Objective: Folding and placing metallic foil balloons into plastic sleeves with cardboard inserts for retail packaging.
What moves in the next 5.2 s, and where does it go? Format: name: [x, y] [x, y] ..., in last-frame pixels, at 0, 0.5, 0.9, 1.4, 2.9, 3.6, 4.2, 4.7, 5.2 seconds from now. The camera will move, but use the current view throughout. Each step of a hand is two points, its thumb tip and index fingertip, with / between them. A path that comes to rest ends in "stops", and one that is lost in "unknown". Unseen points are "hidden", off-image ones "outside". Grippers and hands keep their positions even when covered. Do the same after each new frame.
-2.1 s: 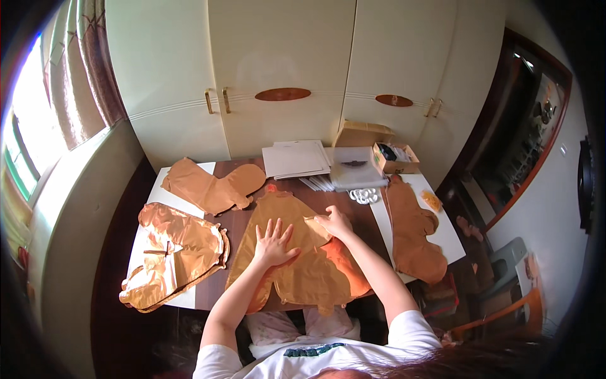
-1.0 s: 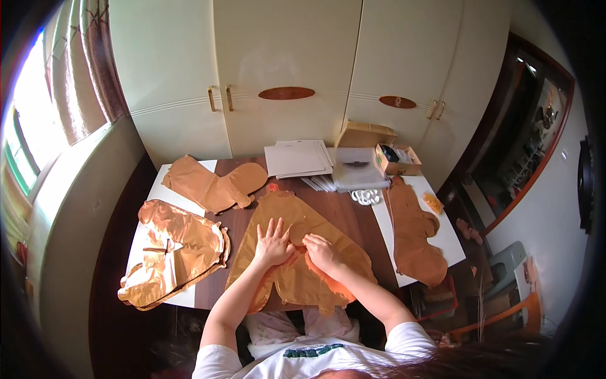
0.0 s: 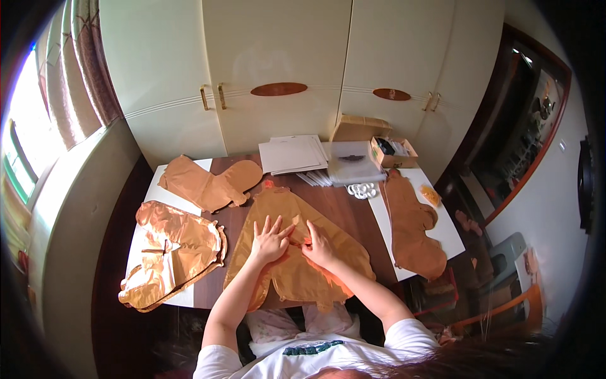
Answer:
right hand: [303, 245]/[309, 221] [307, 242]/[305, 226] [308, 229]/[304, 221] [306, 236]/[300, 219] [312, 251]/[295, 214] [312, 251]/[295, 214] [318, 285]/[313, 260] [350, 276]/[364, 255] [347, 285]/[353, 283]

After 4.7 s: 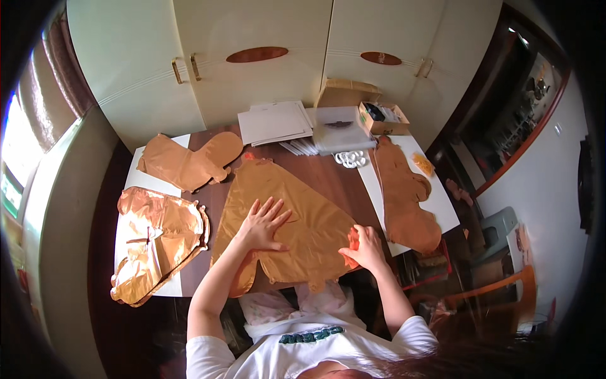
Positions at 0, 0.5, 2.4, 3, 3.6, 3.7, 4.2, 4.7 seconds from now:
right hand: [341, 251]/[354, 229] [338, 262]/[344, 259] [315, 263]/[310, 247] [317, 273]/[305, 234] [322, 266]/[327, 230] [328, 258]/[340, 232] [324, 260]/[334, 262] [289, 275]/[293, 272]

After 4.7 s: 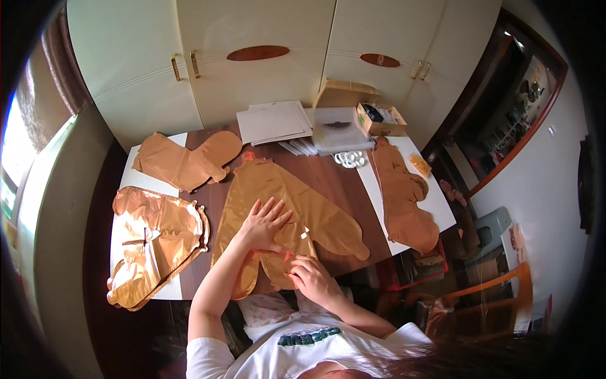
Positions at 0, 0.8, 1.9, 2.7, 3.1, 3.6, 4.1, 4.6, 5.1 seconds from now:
large gold foil balloon: [280, 231] [282, 231] [280, 231] [282, 235] [294, 233] [291, 233] [286, 232] stops
right hand: [291, 275]/[295, 272] [312, 264]/[309, 247] [317, 284]/[304, 232] [317, 281]/[302, 240] [324, 276]/[314, 239] [316, 260]/[307, 240] [315, 261]/[308, 237] [317, 262]/[312, 234] [300, 248]/[294, 233]

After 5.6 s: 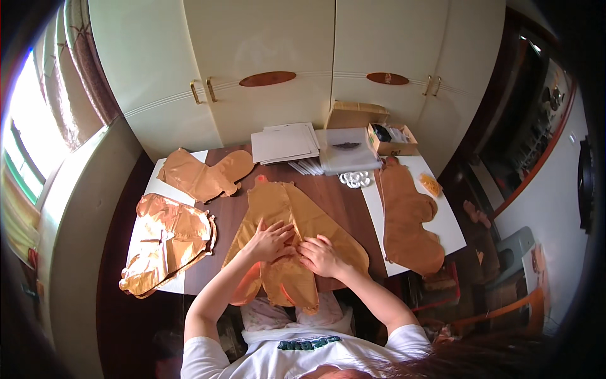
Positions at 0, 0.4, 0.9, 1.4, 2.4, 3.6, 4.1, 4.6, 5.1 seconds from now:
large gold foil balloon: [287, 246] [286, 247] [285, 247] [286, 247] [274, 247] stops
left hand: [292, 251]/[293, 229] [293, 239]/[295, 226] [293, 240]/[294, 212] [298, 245]/[294, 212] [290, 229]/[288, 206] [281, 238]/[289, 218] [289, 237]/[297, 220] [308, 252]/[308, 235] [307, 253]/[308, 236]
right hand: [301, 260]/[298, 247] [301, 259]/[296, 246] [300, 259]/[298, 247] [357, 259]/[366, 243] [301, 266]/[297, 258] [323, 261]/[312, 258] stops

